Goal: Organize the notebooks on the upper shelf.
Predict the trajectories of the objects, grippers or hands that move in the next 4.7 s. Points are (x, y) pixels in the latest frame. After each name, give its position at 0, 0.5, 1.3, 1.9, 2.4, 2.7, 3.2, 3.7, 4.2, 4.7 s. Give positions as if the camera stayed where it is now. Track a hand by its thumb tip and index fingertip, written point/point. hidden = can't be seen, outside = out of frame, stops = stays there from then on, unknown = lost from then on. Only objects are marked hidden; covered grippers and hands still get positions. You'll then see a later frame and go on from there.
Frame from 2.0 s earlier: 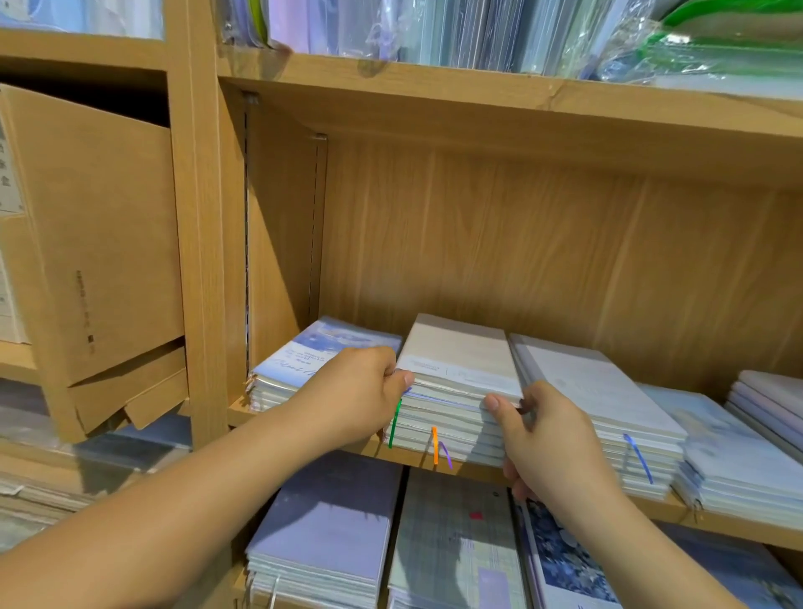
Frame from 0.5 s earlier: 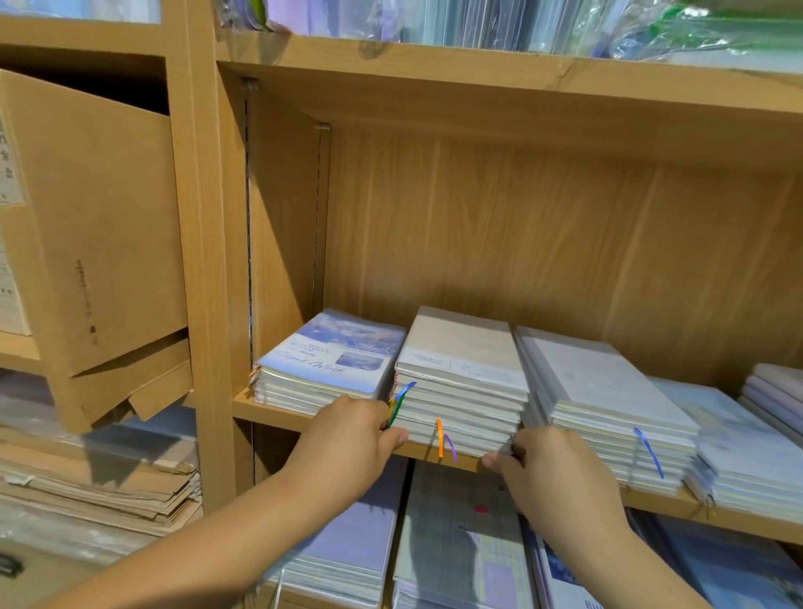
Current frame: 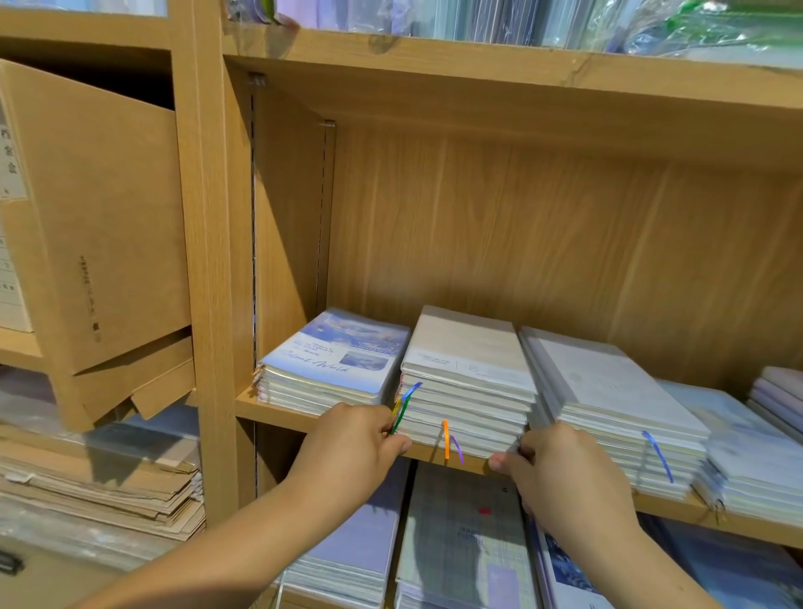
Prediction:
stack of small blue landscape-cover notebooks: (335, 357) (335, 357) (335, 357) (307, 356) (315, 357) (314, 358) (324, 358) stops
left hand: (408, 430)/(399, 427) (422, 383)/(387, 382) (409, 372)/(382, 390) (280, 401)/(269, 400) (279, 399)/(269, 393) (280, 391)/(268, 382) (279, 377)/(262, 388) (277, 370)/(264, 389) (268, 369)/(260, 377) (267, 388)/(256, 386)
right hand: (490, 448)/(527, 483) (503, 392)/(534, 419) (505, 397)/(554, 453) (343, 408)/(373, 436) (346, 412)/(371, 440) (337, 409)/(370, 439) (358, 397)/(372, 417) (358, 391)/(380, 412) (364, 394)/(375, 413) (355, 394)/(375, 413)

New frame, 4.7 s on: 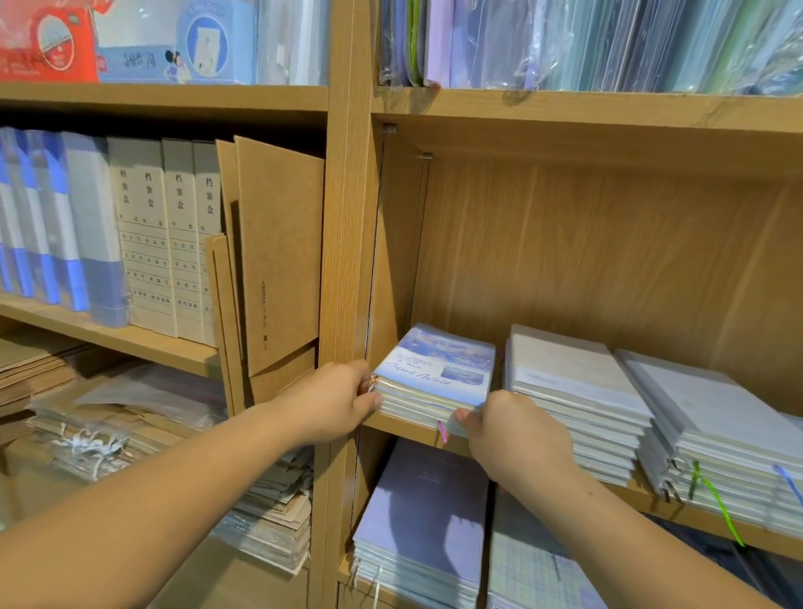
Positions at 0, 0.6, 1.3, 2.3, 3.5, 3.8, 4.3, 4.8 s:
stack of beige notebooks: (575, 392) (575, 392) (575, 392) (575, 392) (575, 392) (575, 392) (563, 390) (558, 389)
left hand: (381, 396)/(370, 394) (372, 409)/(353, 419) (383, 535)/(363, 555) (369, 422)/(359, 419) (390, 392)/(379, 377) (374, 389)/(373, 378) (529, 409)/(494, 406) (532, 410)/(503, 401)
right hand: (464, 407)/(482, 426) (457, 416)/(495, 449) (399, 536)/(436, 568) (459, 421)/(495, 454) (455, 412)/(483, 449) (470, 406)/(496, 436) (594, 418)/(645, 400) (593, 428)/(640, 457)

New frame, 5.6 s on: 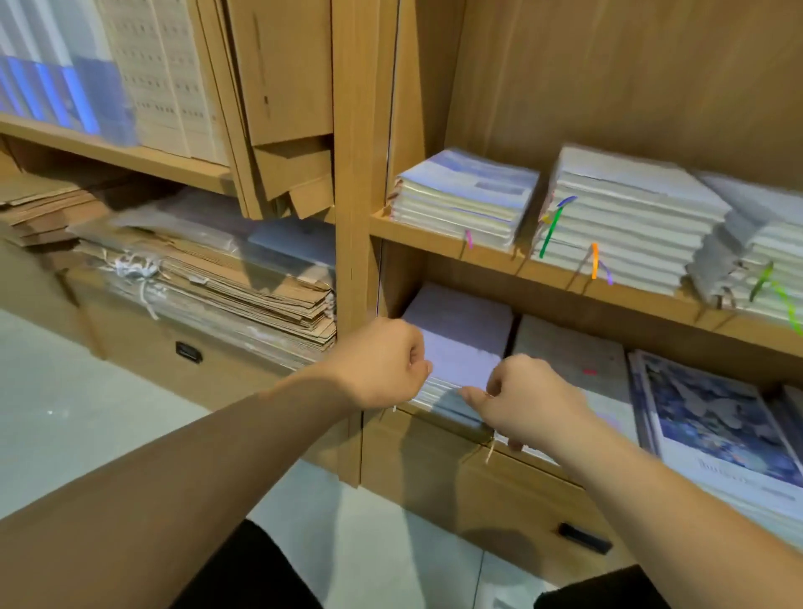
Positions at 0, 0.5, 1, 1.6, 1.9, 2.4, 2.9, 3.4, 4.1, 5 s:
stack of lavender notebooks: (458, 342) (446, 346) stops
left hand: (425, 360)/(407, 374) (383, 390)/(375, 388) (391, 395)/(387, 386) (385, 392)/(382, 387) (381, 384)/(376, 390) (377, 372)/(372, 368) (389, 365)/(367, 374) (387, 358)/(381, 349) (389, 361)/(377, 362) (385, 365)/(379, 369)
right hand: (465, 384)/(503, 415) (464, 403)/(474, 431) (462, 414)/(468, 433) (457, 418)/(468, 433) (455, 415)/(468, 431) (457, 407)/(471, 425) (459, 393)/(475, 416) (465, 388)/(476, 407) (459, 388)/(470, 412) (456, 394)/(483, 410)

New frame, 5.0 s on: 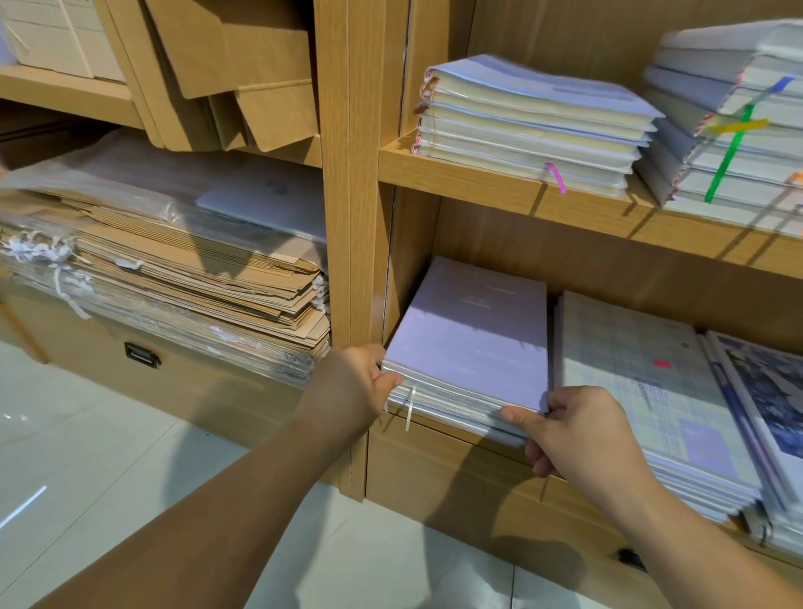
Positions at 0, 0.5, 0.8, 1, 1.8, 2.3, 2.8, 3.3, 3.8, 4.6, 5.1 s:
left hand: (400, 371)/(391, 376) (399, 360)/(390, 369) (400, 358)/(388, 375) (391, 381)/(379, 391) (393, 392)/(383, 407) (397, 383)/(389, 393) (392, 382)/(379, 399) (396, 378)/(383, 389) (377, 403)/(363, 408) (397, 391)/(379, 388) (521, 467)/(501, 474)
right hand: (501, 408)/(539, 428) (500, 405)/(538, 431) (502, 404)/(536, 433) (499, 405)/(530, 441) (496, 434)/(518, 464) (503, 418)/(519, 446) (505, 419)/(518, 449) (499, 414)/(515, 442) (497, 425)/(519, 454) (494, 431)/(509, 453) (584, 473)/(609, 512)

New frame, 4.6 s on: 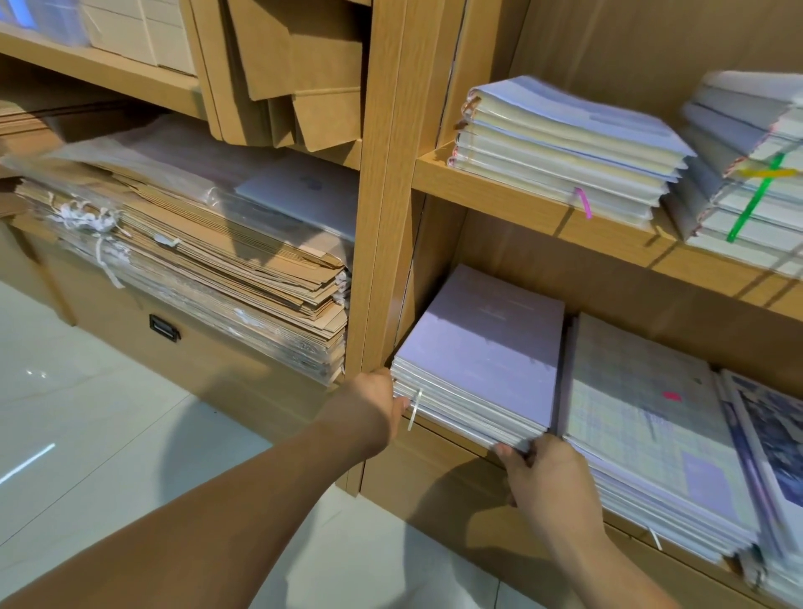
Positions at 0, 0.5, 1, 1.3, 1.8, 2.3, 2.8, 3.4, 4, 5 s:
left hand: (404, 392)/(387, 387) (519, 480)/(498, 484) (573, 472)/(549, 455) (569, 490)/(549, 469) (572, 491)/(542, 489) (571, 461)/(546, 475) (589, 462)/(567, 426) (584, 455)/(559, 459) (551, 476)/(526, 483) (558, 478)/(528, 464)
right hand: (495, 442)/(508, 466) (581, 494)/(602, 536) (685, 531)/(713, 577) (681, 534)/(706, 569) (684, 552)/(703, 589) (689, 527)/(757, 565) (697, 523)/(769, 561) (710, 519)/(709, 519) (686, 549)/(727, 585) (676, 555)/(724, 594)

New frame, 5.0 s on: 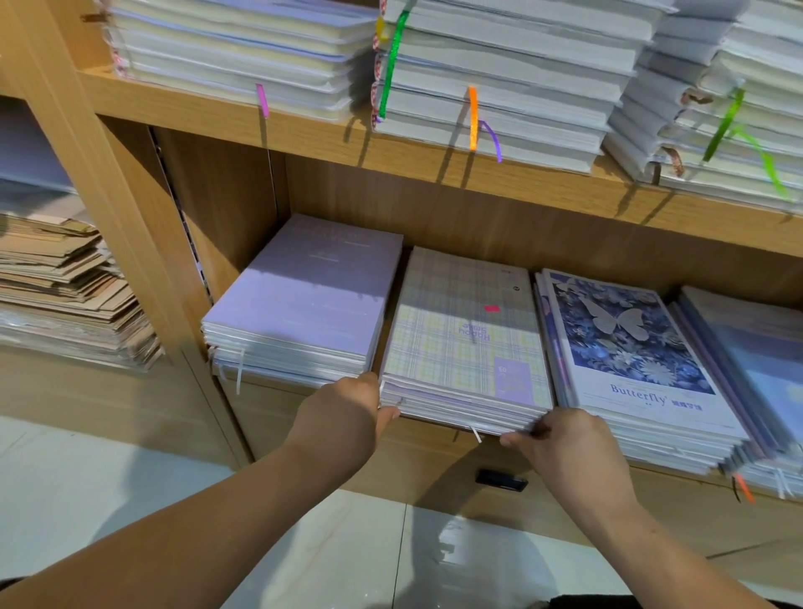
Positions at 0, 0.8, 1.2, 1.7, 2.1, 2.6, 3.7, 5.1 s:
left hand: (397, 400)/(371, 395) (397, 399)/(371, 398) (399, 373)/(372, 389) (404, 367)/(376, 376) (492, 427)/(469, 436) (586, 426)/(560, 440) (581, 451)/(561, 455) (574, 436)/(556, 445)
right hand: (500, 436)/(533, 455) (500, 421)/(524, 442) (509, 404)/(546, 416) (505, 401)/(541, 426) (536, 417)/(570, 438) (718, 453)/(779, 480) (662, 464)/(701, 482) (663, 456)/(708, 470)

